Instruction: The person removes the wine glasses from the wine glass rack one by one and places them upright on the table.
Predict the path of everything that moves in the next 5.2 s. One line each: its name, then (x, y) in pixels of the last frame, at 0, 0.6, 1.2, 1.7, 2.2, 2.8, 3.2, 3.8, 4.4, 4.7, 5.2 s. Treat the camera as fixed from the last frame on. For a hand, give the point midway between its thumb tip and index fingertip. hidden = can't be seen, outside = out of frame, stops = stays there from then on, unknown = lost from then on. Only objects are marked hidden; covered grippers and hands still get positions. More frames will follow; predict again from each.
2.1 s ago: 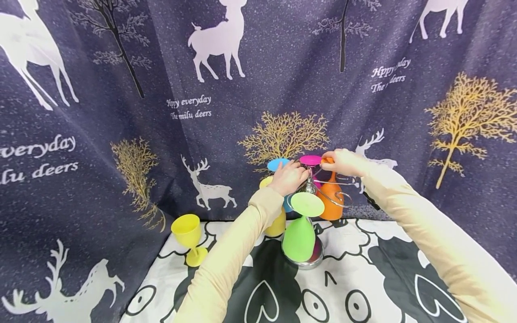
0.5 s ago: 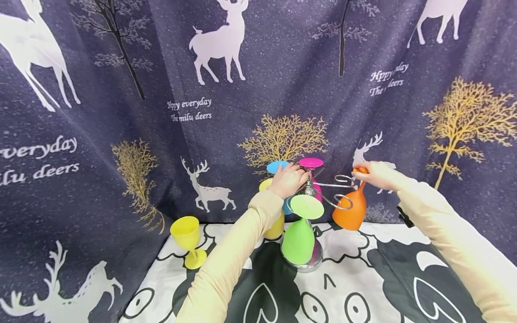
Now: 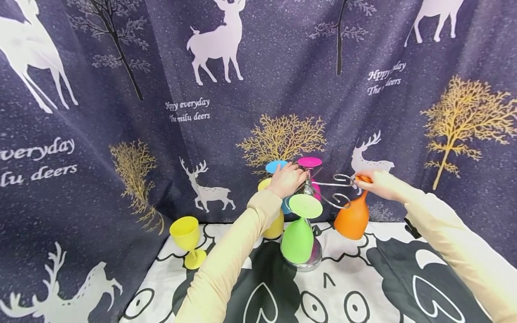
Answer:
orange plastic wine glass: (354, 214) (350, 232) (343, 251) (340, 258) (335, 260) (329, 259) (326, 260) (323, 252) (322, 250) (324, 249) (329, 250)
left hand: (304, 176) (304, 176) (304, 176) (305, 175) (304, 171) (296, 168) (295, 170) (306, 190) (316, 232) (322, 254) (330, 277)
right hand: (355, 183) (357, 196) (356, 212) (354, 219) (352, 222) (351, 225) (350, 225) (347, 223) (343, 225) (342, 226) (343, 230)

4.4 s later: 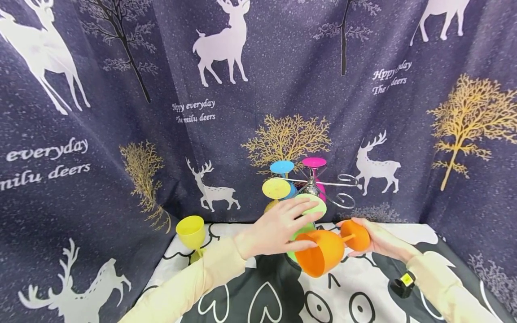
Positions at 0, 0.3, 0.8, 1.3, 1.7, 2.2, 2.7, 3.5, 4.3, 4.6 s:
orange plastic wine glass: (326, 249) (327, 249) (333, 250) (332, 253) (333, 255) (331, 262) (323, 272) (297, 283) (276, 283) (267, 283)
left hand: (319, 231) (324, 253) (333, 276) (338, 273) (339, 273) (336, 278) (326, 286) (303, 297) (281, 297) (272, 294)
right hand: (347, 225) (346, 226) (347, 230) (346, 236) (346, 239) (345, 234) (354, 210) (357, 178) (325, 180) (325, 188)

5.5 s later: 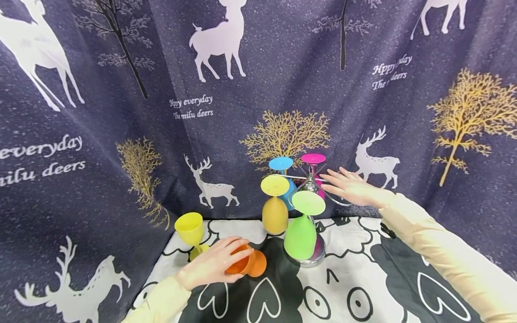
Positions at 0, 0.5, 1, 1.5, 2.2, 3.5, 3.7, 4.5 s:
orange plastic wine glass: (243, 260) (233, 237) (225, 233) (221, 233) (220, 233) (214, 229) stops
left hand: (247, 265) (236, 242) (228, 234) (225, 232) (223, 227) (226, 222) (227, 222) (247, 201)

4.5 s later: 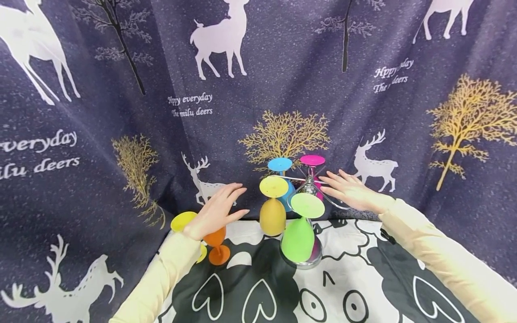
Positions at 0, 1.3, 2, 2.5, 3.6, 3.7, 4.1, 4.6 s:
left hand: (245, 202) (300, 201) (317, 207) (320, 208) (319, 205) (319, 203) (319, 201) (310, 198)

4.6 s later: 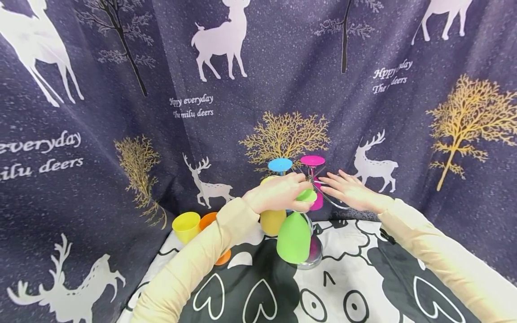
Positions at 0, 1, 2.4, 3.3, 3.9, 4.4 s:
green plastic wine glass: (295, 232) (293, 223) (312, 225) (311, 248) (310, 255) (305, 251)
left hand: (310, 198) (309, 192) (327, 193) (322, 216) (318, 221) (296, 215)

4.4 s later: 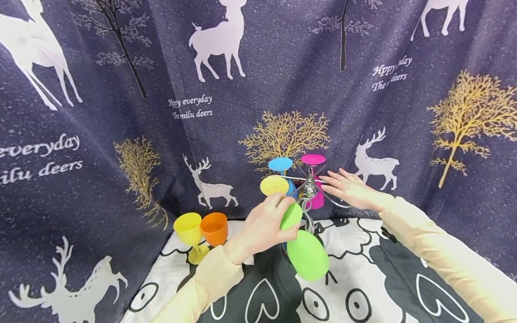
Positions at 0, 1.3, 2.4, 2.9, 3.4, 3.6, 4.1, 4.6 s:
green plastic wine glass: (305, 250) (303, 252) (297, 242) (293, 234) (293, 236) (293, 237) (295, 240) (297, 242)
left hand: (296, 215) (268, 219) (260, 229) (260, 233) (265, 237) (267, 239) (274, 246) (276, 247)
right hand: (328, 190) (332, 181) (317, 206) (306, 229) (297, 245) (296, 246) (296, 244) (298, 241)

